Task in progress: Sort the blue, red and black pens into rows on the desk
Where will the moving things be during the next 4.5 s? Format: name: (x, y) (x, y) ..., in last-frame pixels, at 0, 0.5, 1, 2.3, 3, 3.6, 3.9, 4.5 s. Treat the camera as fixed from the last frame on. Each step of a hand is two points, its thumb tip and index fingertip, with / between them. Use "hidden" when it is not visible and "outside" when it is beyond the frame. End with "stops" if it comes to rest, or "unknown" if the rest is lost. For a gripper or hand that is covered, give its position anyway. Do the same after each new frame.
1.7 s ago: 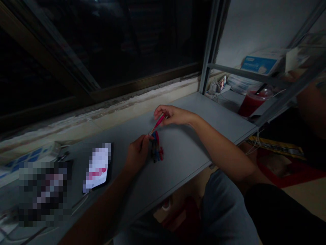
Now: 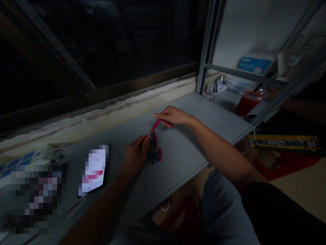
red pen: (152, 130) (151, 130) (152, 131) (162, 136) (164, 136) (165, 137) (172, 140) (174, 141)
red pen: (158, 148) (158, 148) (158, 148) (158, 148) (158, 148) (158, 148) (158, 148) (157, 141)
left hand: (149, 138)/(152, 140) (149, 138)/(151, 140) (150, 140)/(150, 138) (166, 155)/(170, 153) (167, 156)/(170, 154) (166, 156)/(170, 154) (163, 149)/(161, 145) (157, 149)/(153, 152)
right hand: (152, 118)/(160, 123) (151, 121)/(160, 124) (152, 117)/(164, 122) (154, 126)/(162, 131) (156, 128)/(163, 133) (156, 128)/(164, 134) (162, 128)/(169, 132) (155, 129)/(164, 132)

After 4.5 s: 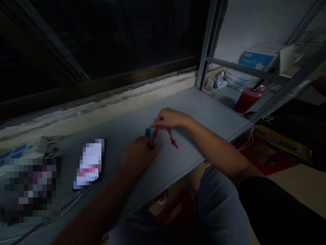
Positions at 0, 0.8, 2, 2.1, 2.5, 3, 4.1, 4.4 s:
red pen: (154, 136) (152, 127) (148, 124) stops
left hand: (154, 144)/(150, 147) (151, 138)/(152, 135) (141, 133)/(146, 135) (142, 133)/(146, 135) stops
right hand: (153, 124)/(162, 127) (148, 114)/(160, 117) (150, 124)/(154, 119) (149, 121)/(155, 119) (152, 117)/(157, 117) (153, 115)/(155, 112) (148, 112)/(152, 107) (145, 114)/(155, 116)

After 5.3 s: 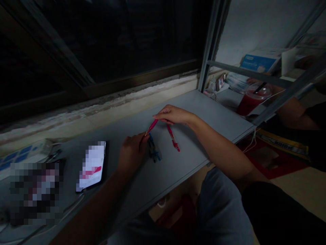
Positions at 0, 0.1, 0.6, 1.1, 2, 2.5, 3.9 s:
red pen: (149, 130) (149, 129) (162, 136) (165, 138) (168, 139) (166, 139) (170, 140)
blue pen: (155, 148) (155, 148) (155, 148) (155, 148) (155, 148) (155, 148) (154, 130)
left hand: (147, 137)/(147, 136) (148, 137)/(148, 134) (167, 153)/(170, 151) (170, 154)/(171, 151) (173, 156)/(174, 154) (172, 155)/(174, 155) (156, 141)/(153, 137)
right hand: (149, 117)/(166, 122) (149, 116)/(166, 120) (157, 123)/(163, 128) (160, 126)/(165, 131) (160, 134)/(169, 132) (160, 131)/(168, 132) (142, 126)/(162, 132)

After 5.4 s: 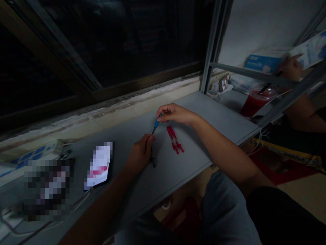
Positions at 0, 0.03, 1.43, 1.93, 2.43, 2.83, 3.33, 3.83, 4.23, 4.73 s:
blue pen: (155, 128) (155, 128) (157, 131) (157, 132) (163, 141) (164, 143) stops
left hand: (152, 138)/(155, 141) (152, 138)/(155, 141) (154, 139)/(156, 144) (154, 140)/(156, 140) (171, 160)/(169, 153) (173, 160)/(170, 153) (174, 160)/(171, 151) (173, 159)/(171, 152) stops
right hand: (157, 122)/(158, 120) (157, 122)/(158, 119) (155, 119)/(164, 122) (153, 122)/(167, 126) (154, 130)/(165, 131) (156, 133)/(167, 133) stops

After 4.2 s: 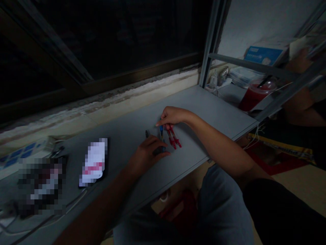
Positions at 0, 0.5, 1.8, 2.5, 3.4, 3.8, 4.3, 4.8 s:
black pen: (148, 135) (148, 135) (149, 131) (153, 126) (150, 126) (152, 121) (151, 124) (151, 127)
left hand: (169, 153)/(166, 148) (168, 155)/(168, 149) (150, 138)/(145, 129) (151, 136)/(153, 135) (144, 131)/(149, 134) (149, 134)/(151, 135) stops
right hand: (155, 128)/(165, 128) (154, 130)/(165, 128) (147, 128)/(161, 129) (150, 116)/(161, 122) (153, 121)/(155, 117) (154, 114)/(152, 105) (150, 112)/(152, 108) (149, 118)/(158, 118)

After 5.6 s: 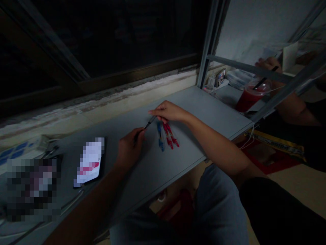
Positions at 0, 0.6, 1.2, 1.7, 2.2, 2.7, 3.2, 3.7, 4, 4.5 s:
red pen: (173, 135) (173, 135) (173, 135) (173, 135) (173, 135) (173, 135) (172, 135) (165, 137) (164, 135) (163, 123)
red pen: (168, 137) (168, 137) (168, 137) (168, 137) (168, 137) (169, 136) (164, 137) (157, 135) (161, 137) (162, 136)
blue pen: (160, 137) (160, 137) (160, 137) (160, 137) (160, 137) (160, 137) (160, 137) (152, 132) (155, 134) (156, 134)
black pen: (148, 125) (150, 126) (155, 135) (152, 130) (153, 135) (156, 135) (155, 135) (151, 133) stops
left hand: (144, 132)/(146, 132) (146, 135)/(146, 132) (164, 155)/(161, 147) (164, 152)/(158, 146) (163, 150)/(160, 143) (164, 152)/(162, 148) (164, 153)/(165, 147) (161, 147)/(157, 146) (162, 148)/(162, 142) (162, 146)/(157, 139)
right hand: (146, 114)/(159, 120) (147, 114)/(159, 118) (145, 126)/(155, 124) (161, 118)/(171, 122) (167, 127)/(173, 130) (166, 128)/(172, 130) (161, 123)/(167, 128) (155, 124)/(159, 125) (155, 122)/(157, 122) (153, 114)/(158, 116)

